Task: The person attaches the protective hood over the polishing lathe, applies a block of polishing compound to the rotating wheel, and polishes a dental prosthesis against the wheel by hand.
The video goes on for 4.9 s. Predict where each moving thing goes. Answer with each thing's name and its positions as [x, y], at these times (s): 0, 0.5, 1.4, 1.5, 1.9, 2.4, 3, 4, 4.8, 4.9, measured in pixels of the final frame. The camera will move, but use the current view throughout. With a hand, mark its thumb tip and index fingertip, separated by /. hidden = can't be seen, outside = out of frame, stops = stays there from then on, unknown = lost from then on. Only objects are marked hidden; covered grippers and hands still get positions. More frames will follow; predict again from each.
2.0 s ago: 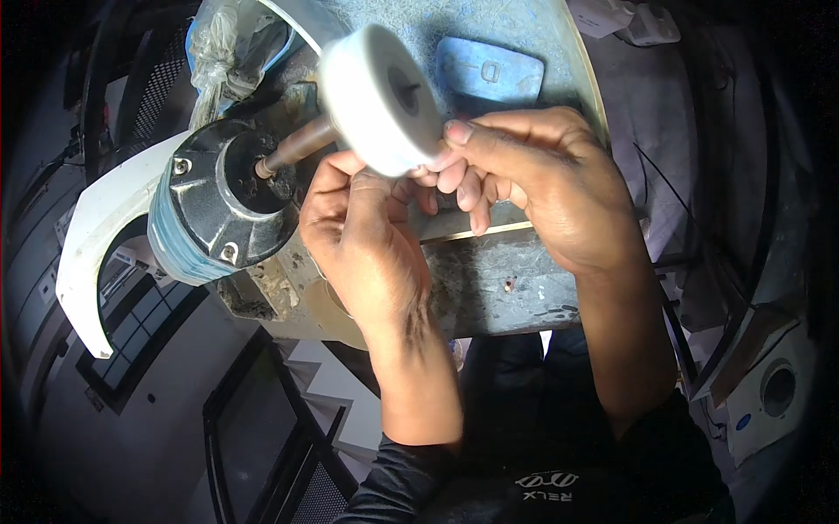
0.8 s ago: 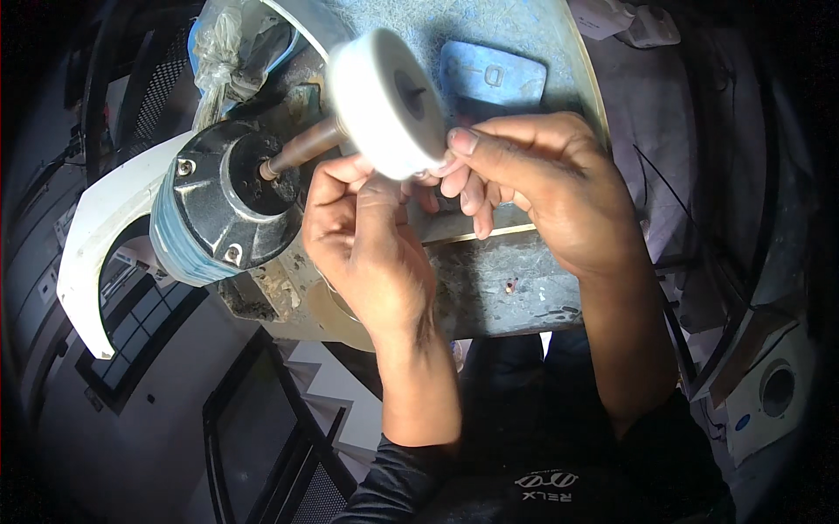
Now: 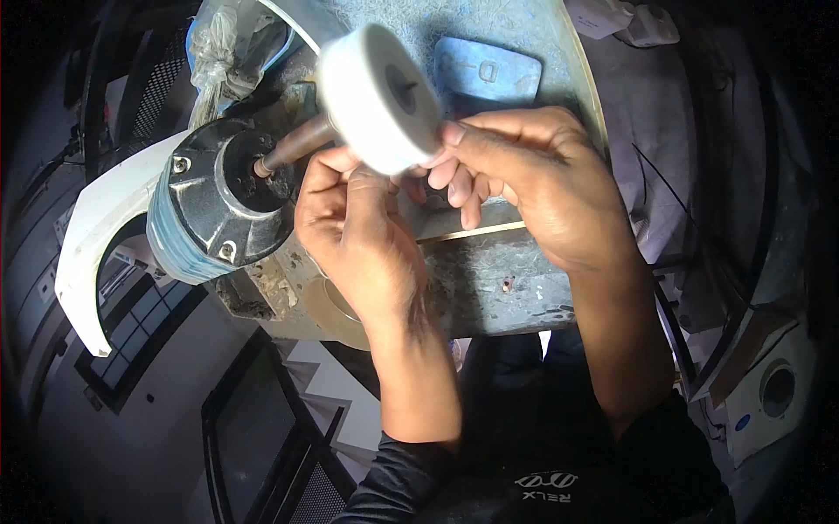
pink partial denture: [427, 162] [432, 159] [435, 156] [437, 158] [420, 170] [437, 156] [429, 161] [416, 228] [437, 237] [442, 233]
left hand: [371, 147]/[375, 137] [373, 151]/[379, 126] [377, 154]/[372, 126] [376, 155]/[367, 137] [368, 168]/[362, 164] [375, 143]/[373, 145] [380, 156]/[368, 155] [404, 265]/[362, 260] [436, 259]/[412, 239] [431, 256]/[402, 231]
right hand: [450, 129]/[434, 150] [452, 124]/[434, 145] [451, 127]/[433, 138] [454, 134]/[435, 144] [458, 151]/[438, 161] [456, 132]/[435, 147] [458, 142]/[441, 150] [477, 221]/[461, 191] [483, 235]/[449, 201] [485, 234]/[451, 200]

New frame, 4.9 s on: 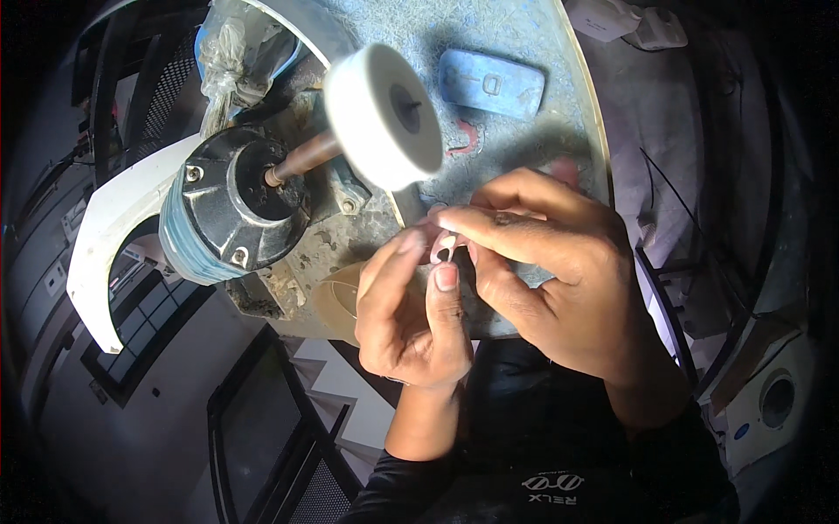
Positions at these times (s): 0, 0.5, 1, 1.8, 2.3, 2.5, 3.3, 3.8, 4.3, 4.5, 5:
pink partial denture: [446, 244] [448, 216] [449, 207] [446, 160] [447, 165] [450, 164] [441, 287] [442, 311] [435, 289] [446, 267] [453, 258]
blue polishing compound block: [492, 84] [492, 84] [492, 84] [492, 84] [492, 84] [492, 84] [487, 105] [489, 163] [479, 167] stops
left hand: [436, 264]/[408, 241] [428, 242]/[398, 223] [422, 232]/[400, 211] [420, 187]/[415, 172] [412, 188]/[412, 175] [411, 183]/[411, 172] [408, 314]/[392, 299] [411, 323]/[394, 307] [405, 297]/[383, 283] [419, 271]/[407, 256] [428, 259]/[414, 242]
right hand: [487, 244]/[455, 213] [501, 235]/[488, 196] [492, 198]/[481, 176] [483, 159]/[473, 136] [484, 165]/[474, 145] [480, 167]/[473, 142] [502, 128]/[516, 75] [483, 188]/[522, 149] [477, 187]/[512, 149] [478, 198]/[513, 159] [468, 197]/[503, 132]

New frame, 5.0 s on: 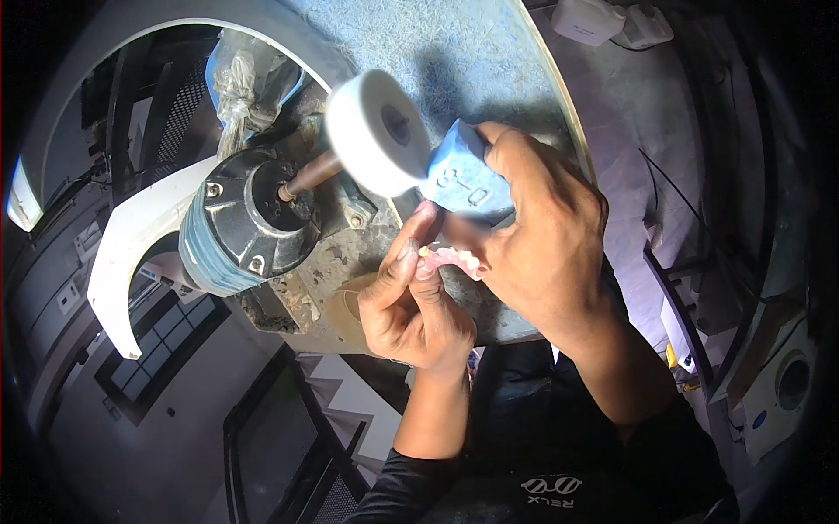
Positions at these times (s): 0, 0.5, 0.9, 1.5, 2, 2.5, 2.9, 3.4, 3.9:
pink partial denture: [450, 258] [446, 252] [432, 216] [434, 181] [438, 175] [442, 165] [442, 175] [440, 160] [442, 179]
blue polishing compound block: [468, 176] [465, 171] [471, 99] stops
left hand: [427, 260]/[413, 246] [419, 254]/[409, 245] [411, 232]/[401, 220] [415, 199]/[413, 194] [414, 192]/[410, 192] [420, 188]/[409, 186] [428, 200]/[421, 198] [407, 186]/[399, 184] [423, 203]/[413, 207]
right hand: [461, 203]/[486, 140] [462, 195]/[484, 135] [501, 158]/[488, 121] [466, 171]/[458, 158] [462, 166]/[454, 150] [461, 159]/[454, 145] [473, 162]/[459, 147] [462, 149]/[453, 146] [466, 171]/[455, 153]

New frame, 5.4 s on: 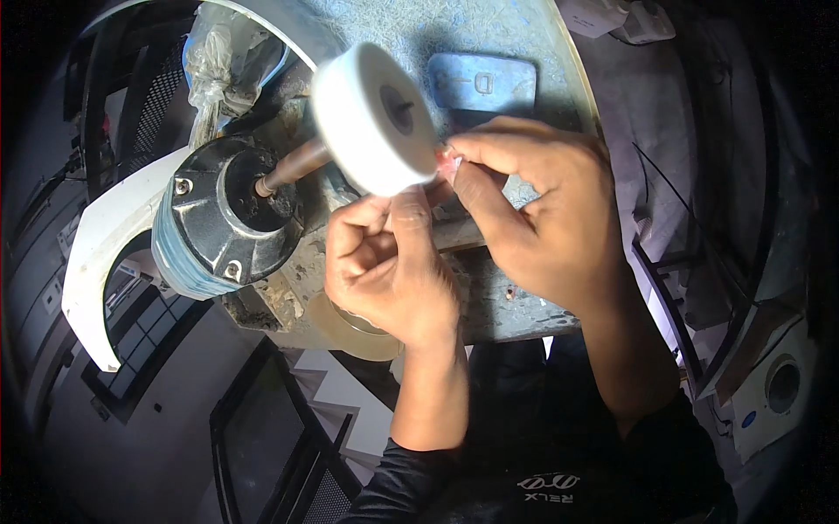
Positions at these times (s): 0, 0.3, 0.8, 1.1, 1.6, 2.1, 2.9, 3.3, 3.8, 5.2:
pink partial denture: [444, 168] [445, 163] [443, 172] [435, 180] [453, 161] [447, 163] [444, 174] [444, 151] [446, 168] [446, 150]
left hand: [401, 177]/[397, 187] [410, 181]/[403, 187] [399, 184]/[389, 186] [400, 198]/[389, 198] [426, 187]/[412, 190] [401, 175]/[390, 178] [422, 203]/[407, 206] [403, 170]/[391, 177] [427, 195]/[416, 201] [397, 164]/[387, 171]
right hand: [467, 158]/[457, 140] [479, 155]/[465, 138] [471, 170]/[465, 153] [455, 180]/[453, 156] [468, 161]/[456, 143] [456, 161]/[450, 150] [474, 162]/[467, 142] [466, 147]/[459, 134] [472, 156]/[465, 137] [464, 147]/[458, 145]

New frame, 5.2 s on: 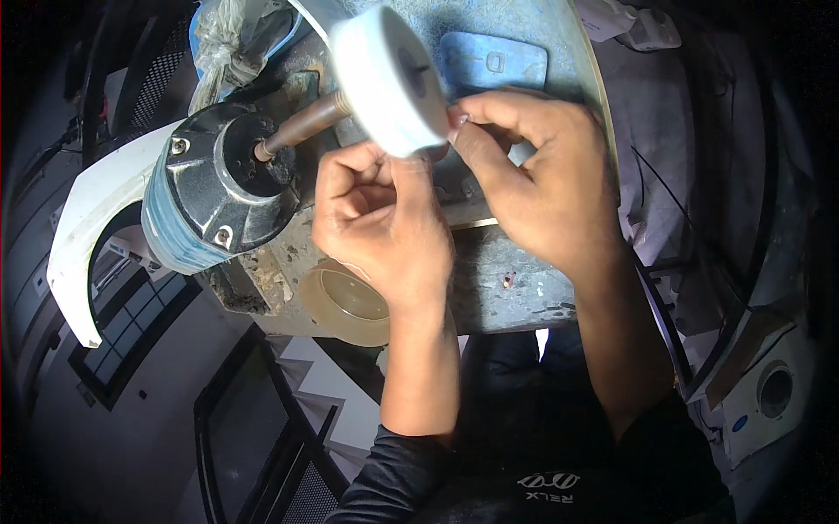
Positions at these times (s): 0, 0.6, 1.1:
pink partial denture: [452, 127] [450, 208] [445, 203]
left hand: [401, 138]/[391, 145] [431, 228]/[416, 241] [438, 233]/[419, 241]
right hand: [471, 125]/[464, 122] [496, 192]/[479, 163] [490, 190]/[475, 168]

